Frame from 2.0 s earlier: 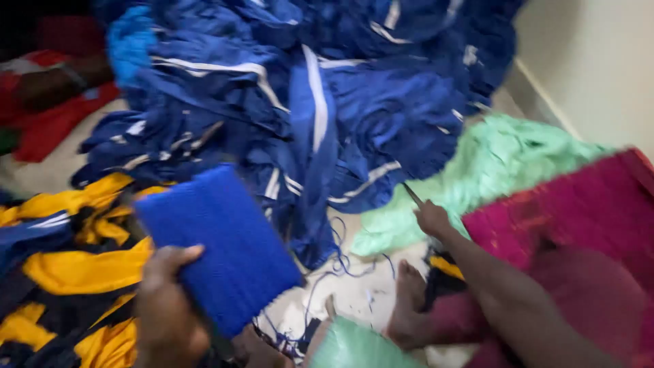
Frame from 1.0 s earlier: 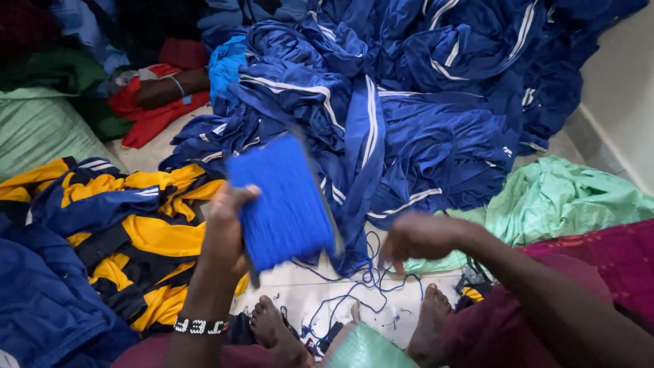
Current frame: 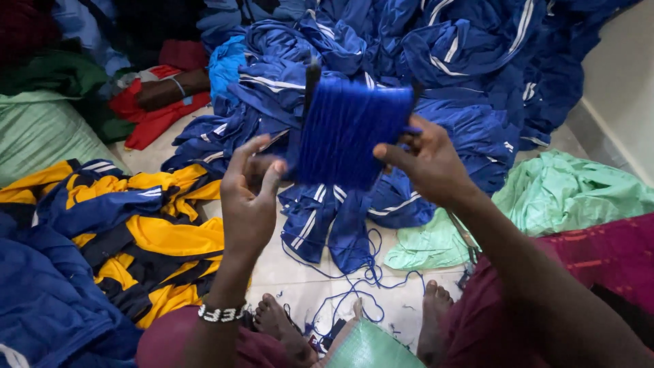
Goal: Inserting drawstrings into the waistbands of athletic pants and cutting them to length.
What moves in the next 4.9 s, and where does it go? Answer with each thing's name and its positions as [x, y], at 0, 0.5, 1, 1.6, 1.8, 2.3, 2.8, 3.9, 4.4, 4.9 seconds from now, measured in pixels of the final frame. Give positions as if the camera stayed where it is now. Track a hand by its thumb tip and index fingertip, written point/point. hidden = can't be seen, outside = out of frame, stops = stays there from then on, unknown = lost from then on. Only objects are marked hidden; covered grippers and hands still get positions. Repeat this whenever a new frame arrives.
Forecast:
flat spool of blue drawstring cord: [354, 133] [305, 194] [240, 184] [236, 190] [237, 185] [281, 180] [326, 192] [344, 197] [312, 187] [341, 208]
left hand: [280, 163]/[269, 139] [290, 199]/[258, 158] [215, 203]/[190, 149] [213, 205]/[188, 155] [212, 198]/[186, 149] [270, 201]/[223, 146] [300, 192]/[300, 185] [308, 208]/[309, 193] [254, 163]/[271, 175] [315, 201]/[329, 196]
right hand: [369, 152]/[380, 139] [368, 192]/[362, 165] [404, 291]/[396, 279] [414, 287]/[409, 278] [433, 290]/[429, 280] [389, 184]/[385, 184] [359, 140]/[335, 151] [359, 143]/[347, 143] [332, 190]/[325, 179] [341, 172]/[332, 157]

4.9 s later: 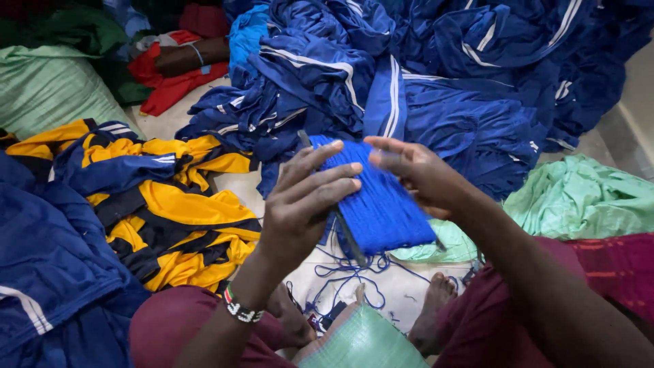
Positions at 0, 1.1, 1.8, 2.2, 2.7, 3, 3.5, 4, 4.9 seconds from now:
flat spool of blue drawstring cord: [372, 198] [358, 168] [350, 157] [361, 200] [345, 174] [355, 182] [395, 171] [385, 168] [381, 238]
left hand: [348, 189]/[365, 185] [300, 166]/[325, 186] [322, 186]/[308, 156] [327, 202]/[337, 201] [337, 178]/[329, 181] [322, 179]/[331, 161] [304, 162]/[309, 158] [319, 185]/[338, 184] [222, 147]/[221, 114]
right hand: [375, 160]/[364, 143] [391, 158]/[399, 176] [407, 148]/[403, 151] [394, 180]/[390, 189] [392, 181]/[372, 186] [412, 141]/[389, 164] [401, 166]/[395, 148] [399, 184]/[408, 172] [406, 246]/[400, 230]

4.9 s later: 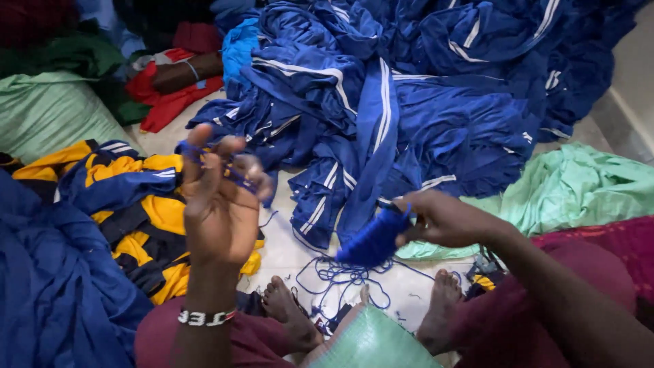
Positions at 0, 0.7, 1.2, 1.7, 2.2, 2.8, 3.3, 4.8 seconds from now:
flat spool of blue drawstring cord: [374, 237] [387, 179] [405, 268] [407, 130] [399, 155] [321, 164] [381, 145] [326, 203]
left hand: [208, 159]/[205, 127] [185, 175]/[218, 162] [77, 162]/[84, 145] [346, 249]/[333, 199] [306, 176]/[314, 177] [312, 192]/[289, 209] [301, 183]/[292, 168] [290, 188]/[303, 197]
right hand: [398, 243]/[392, 227] [410, 194]/[409, 173] [426, 265]/[423, 252] [411, 153]/[412, 153] [396, 174]/[401, 162] [402, 150]/[392, 166] [396, 171]/[403, 173] [357, 246]/[358, 244]

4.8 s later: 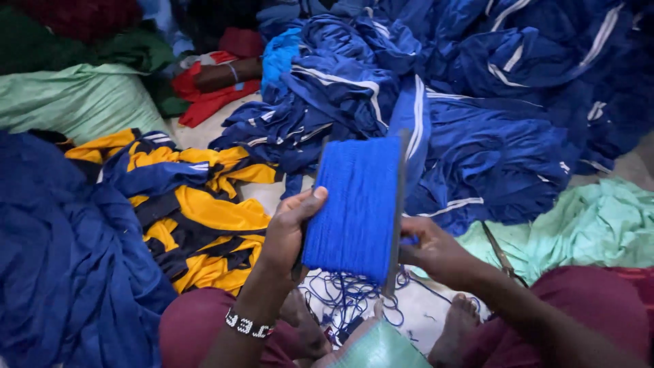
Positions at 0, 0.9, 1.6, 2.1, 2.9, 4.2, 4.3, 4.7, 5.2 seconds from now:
flat spool of blue drawstring cord: [354, 210] [346, 190] [426, 122] [369, 245] [386, 243] [451, 133] [433, 152] [405, 232] [403, 204]
left hand: [320, 192]/[331, 201] [326, 195]/[361, 196] [354, 212]/[411, 260] [242, 158]/[247, 124] [208, 157]/[215, 125] [404, 271]/[390, 285] [370, 252]/[374, 255] [270, 172]/[303, 139] [234, 188]/[238, 178]
right hand: [380, 257]/[380, 254] [429, 202]/[398, 184] [448, 171]/[448, 158] [416, 240]/[406, 236] [429, 239]/[416, 222] [469, 184]/[460, 167] [465, 189]/[465, 172] [447, 242]/[436, 234] [447, 216]/[441, 196]

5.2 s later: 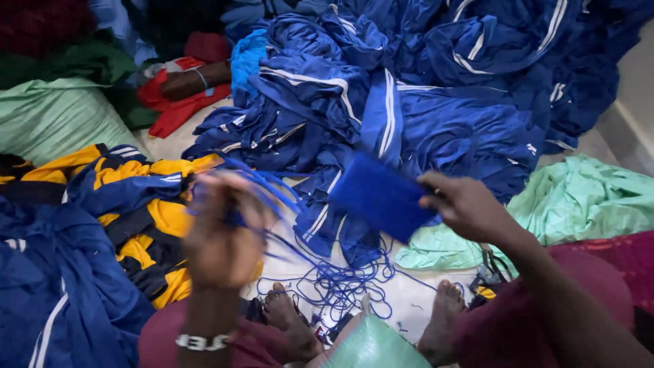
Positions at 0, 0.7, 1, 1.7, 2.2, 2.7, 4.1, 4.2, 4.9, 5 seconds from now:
flat spool of blue drawstring cord: [382, 197] [390, 199] [387, 232] [383, 224] [392, 146] [384, 181] [371, 198] [353, 213] [333, 215] [329, 211]
left hand: [210, 190]/[212, 180] [276, 176]/[286, 175] [285, 211]/[307, 206] [301, 240]/[307, 241] [314, 253]/[315, 246] [347, 172]/[368, 166] [302, 172]/[317, 177] [304, 176]/[325, 186] [319, 204]/[291, 144] [310, 196]/[286, 144]
right hand: [425, 206]/[418, 188] [425, 207]/[419, 187] [427, 226]/[407, 218] [432, 219]/[419, 218] [431, 177]/[425, 169] [427, 151]/[408, 142] [400, 186]/[391, 174] [378, 205]/[374, 193] [365, 217]/[378, 151] [368, 219]/[378, 156]

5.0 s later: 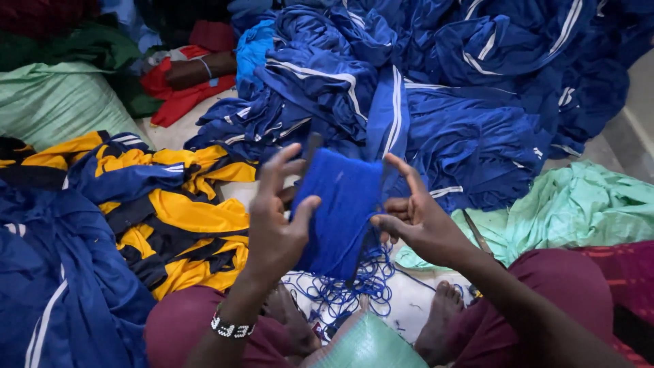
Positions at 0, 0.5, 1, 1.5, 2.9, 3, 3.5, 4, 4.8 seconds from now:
flat spool of blue drawstring cord: [337, 215] [316, 202] [367, 196] [394, 182] [412, 167] [431, 137] [356, 261] [412, 191] [429, 168]
left hand: [319, 198]/[296, 145] [291, 183]/[268, 162] [340, 200]/[329, 181] [340, 213]/[328, 164] [324, 203]/[380, 192] [325, 210]/[386, 254] [276, 173]/[292, 136] [322, 227]/[328, 243] [359, 242]/[359, 256]
right hand: [377, 223]/[388, 158] [385, 234]/[372, 191] [388, 213]/[386, 204] [389, 202]/[392, 200] [437, 203]/[431, 182] [453, 182]/[467, 176] [401, 268]/[405, 250] [439, 212]/[452, 210] [458, 188]/[461, 192]

